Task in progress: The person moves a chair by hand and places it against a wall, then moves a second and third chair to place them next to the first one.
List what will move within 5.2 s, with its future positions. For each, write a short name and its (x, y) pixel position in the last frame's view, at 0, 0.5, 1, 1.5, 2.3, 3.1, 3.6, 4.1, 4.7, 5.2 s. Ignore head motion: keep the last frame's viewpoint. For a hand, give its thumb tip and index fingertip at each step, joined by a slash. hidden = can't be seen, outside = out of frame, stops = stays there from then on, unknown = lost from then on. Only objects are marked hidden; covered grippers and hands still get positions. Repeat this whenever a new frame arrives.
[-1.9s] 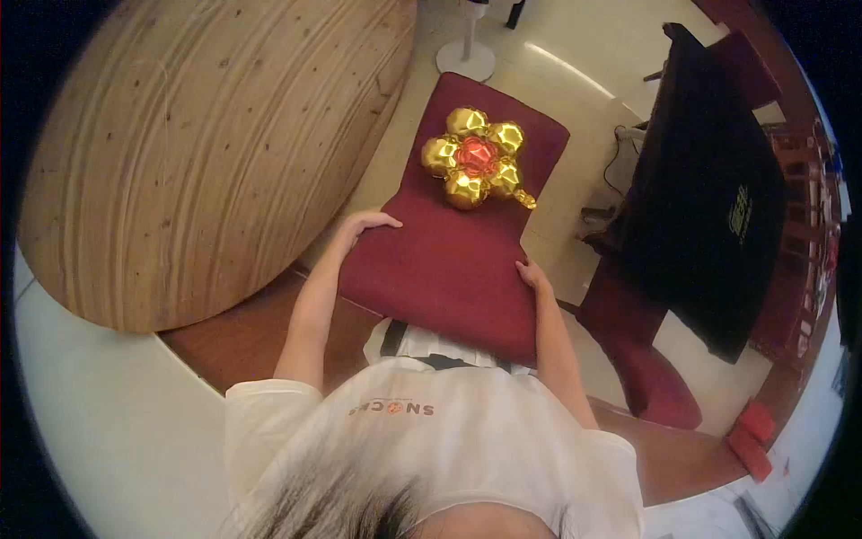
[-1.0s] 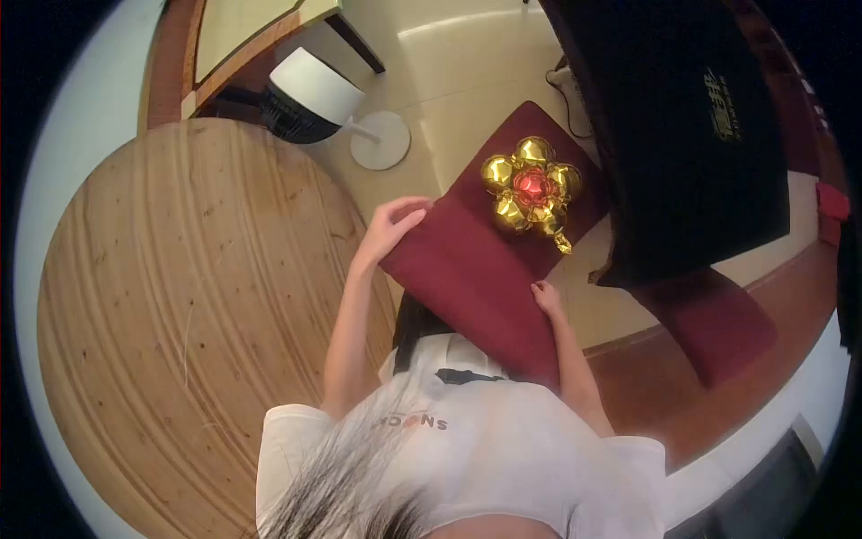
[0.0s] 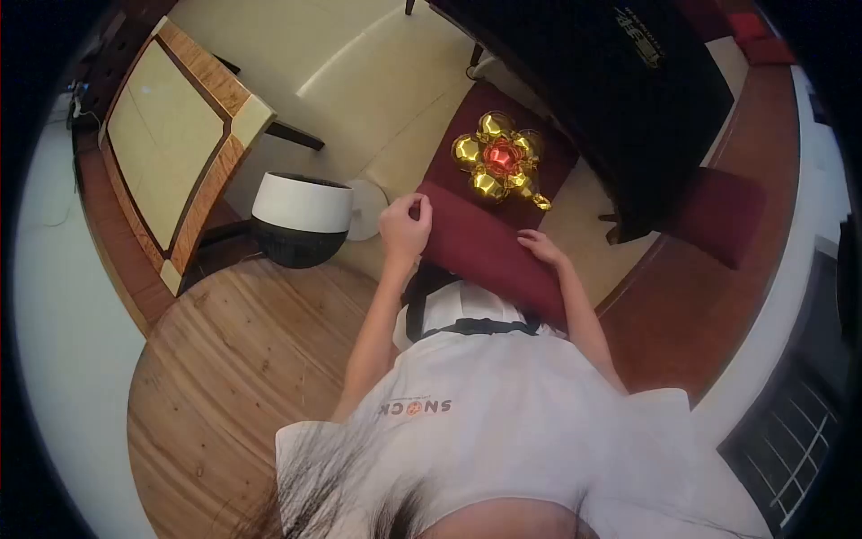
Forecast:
burgundy upholstered chair: (492, 222) (494, 184) (500, 150) (520, 155) (529, 154) (534, 153) (530, 146) (531, 147) (539, 141) (523, 135)
white and black pedestal fan: (302, 220) (302, 220) (302, 220) (302, 220) (346, 214) (350, 228) (353, 237) (338, 209) (336, 210) (317, 185)
left hand: (425, 196)/(423, 197) (429, 128)/(427, 130) (428, 73)/(426, 76) (457, 75)/(453, 77) (349, 166)/(326, 161) unknown
right hand: (516, 240)/(516, 231) (517, 182)/(514, 180) (454, 158)/(469, 112) (471, 152)/(497, 114) (523, 125)/(551, 95) (528, 118)/(557, 89) (526, 114)/(555, 86) (523, 118)/(552, 90) (506, 115)/(535, 86) (465, 117)/(494, 87)

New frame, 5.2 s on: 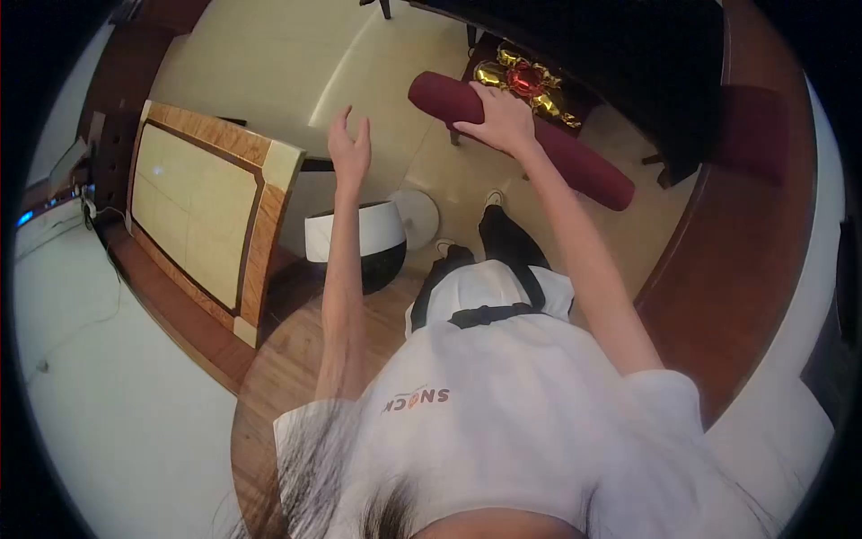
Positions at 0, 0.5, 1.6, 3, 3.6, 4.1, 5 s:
burgundy upholstered chair: (525, 121) (512, 137) (507, 156) (514, 155) (555, 152) (689, 92) (679, 84)
left hand: (365, 119)/(349, 108) (395, 103)/(405, 104) (423, 114)/(435, 121) (408, 134)/(411, 147) (486, 108)/(486, 119) (621, 19)/(623, 29) (617, 32)/(616, 38)
right hand: (465, 123)/(480, 84) (584, 186)/(592, 182) (568, 205)/(573, 212) (566, 210)/(570, 221) (588, 219)/(590, 222) (710, 154)/(708, 167) (711, 143)/(696, 151)

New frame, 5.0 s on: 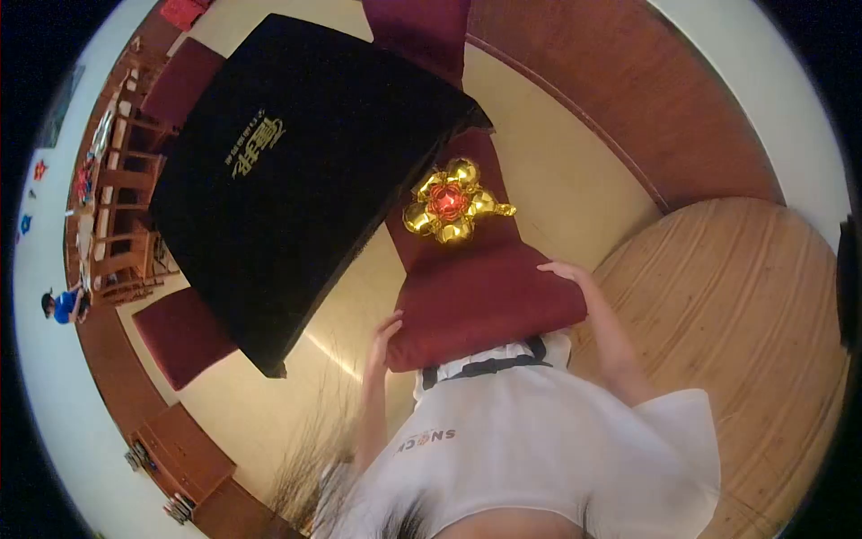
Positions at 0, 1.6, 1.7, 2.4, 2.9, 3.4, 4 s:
burgundy upholstered chair: (469, 263) (587, 264) (580, 273) (690, 297) (668, 147) (655, 85) (668, 71)
right hand: (537, 269)/(534, 277) (640, 297)/(627, 301) (652, 305)/(638, 307) (694, 361)/(682, 347) (681, 232)/(683, 235) (655, 113)/(658, 116) (641, 65)/(643, 65)

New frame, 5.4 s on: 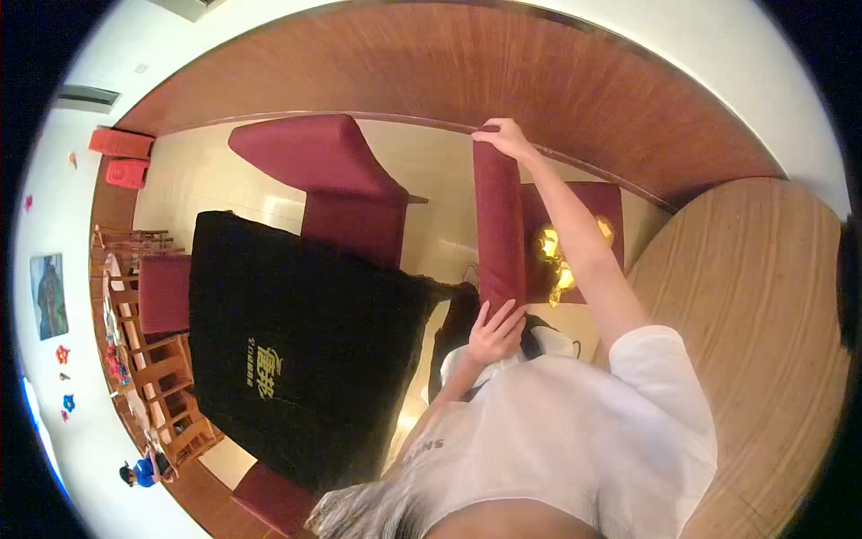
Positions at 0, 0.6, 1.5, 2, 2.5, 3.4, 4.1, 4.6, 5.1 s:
burgundy upholstered chair: (528, 236) (573, 220) (683, 163) (697, 119) (672, 117) (657, 101) (645, 78) (513, 118) (327, 386)
burgundy upholstered chair: (337, 182) (337, 182) (337, 182) (337, 182) (337, 182) (337, 182) (337, 182) (337, 182) (178, 361)
left hand: (516, 333)/(522, 320) (523, 297)/(536, 281) (652, 142)/(664, 135) (679, 82)/(689, 79) (649, 83)/(660, 80) (623, 62)/(638, 58) (616, 53)/(625, 48) (403, 120)/(408, 118) (187, 344)/(180, 336)
right hand: (474, 135)/(482, 133) (582, 119)/(587, 124) (722, 117)/(721, 125) (731, 93)/(741, 107) (715, 89)/(728, 103) (706, 80)/(724, 101) (638, 41)/(661, 42) (539, 54)/(547, 49) (277, 315)/(284, 299)

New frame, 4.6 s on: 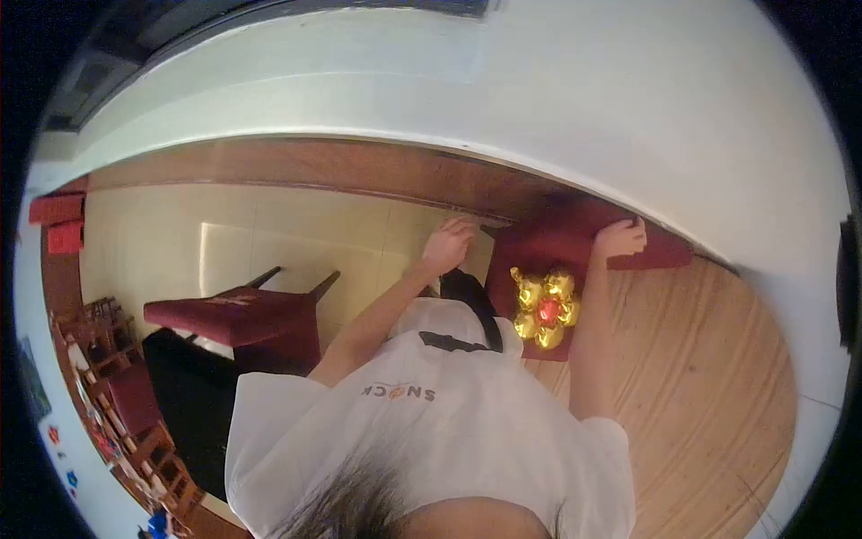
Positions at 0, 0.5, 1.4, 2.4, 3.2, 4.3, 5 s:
burgundy upholstered chair: (566, 263) (343, 522) stops
burgundy upholstered chair: (256, 323) (190, 376) (225, 405) (259, 406) (283, 425) (265, 406) (264, 411)
left hand: (461, 243)/(466, 239) (204, 394)/(197, 389) (243, 451)/(222, 452) (287, 477)/(265, 472) (303, 498)/(287, 491) (288, 485)/(288, 485) (298, 485)/(298, 485)
right hand: (629, 223)/(639, 222) (318, 414)/(329, 412) (237, 433)/(234, 425) (192, 390)/(193, 377) (255, 426)/(258, 419) (295, 464)/(295, 457) (301, 464)/(296, 455)

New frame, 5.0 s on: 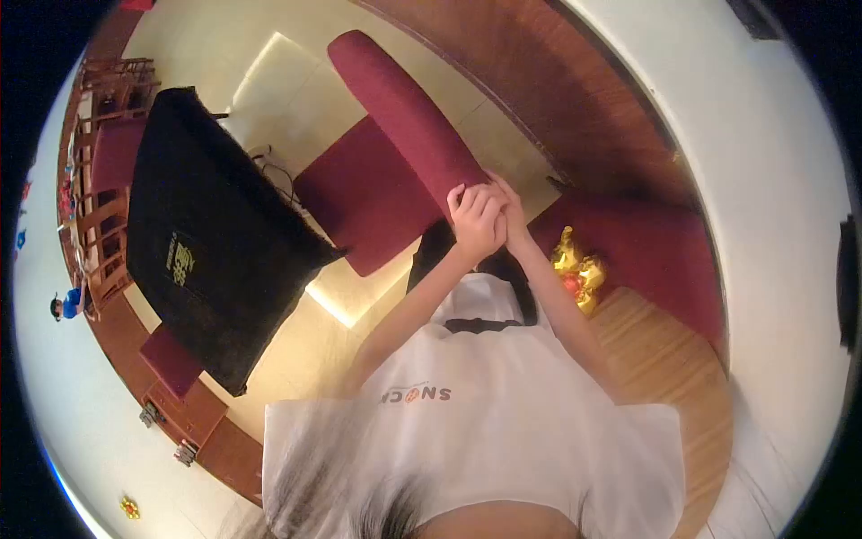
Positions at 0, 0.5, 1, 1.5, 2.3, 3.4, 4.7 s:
burgundy upholstered chair: (397, 162) (410, 148) (454, 129) (457, 131) (457, 133) (512, 149) (551, 155)
left hand: (501, 209)/(505, 201) (529, 135)/(531, 128) (417, 167)/(420, 159) (401, 111)/(401, 100) unknown
right hand: (492, 189)/(483, 172) (525, 132)/(518, 124) (516, 94)/(555, 67) (528, 99)/(569, 76) (519, 108)/(564, 95) (609, 152)/(648, 160) (612, 166)/(662, 162)

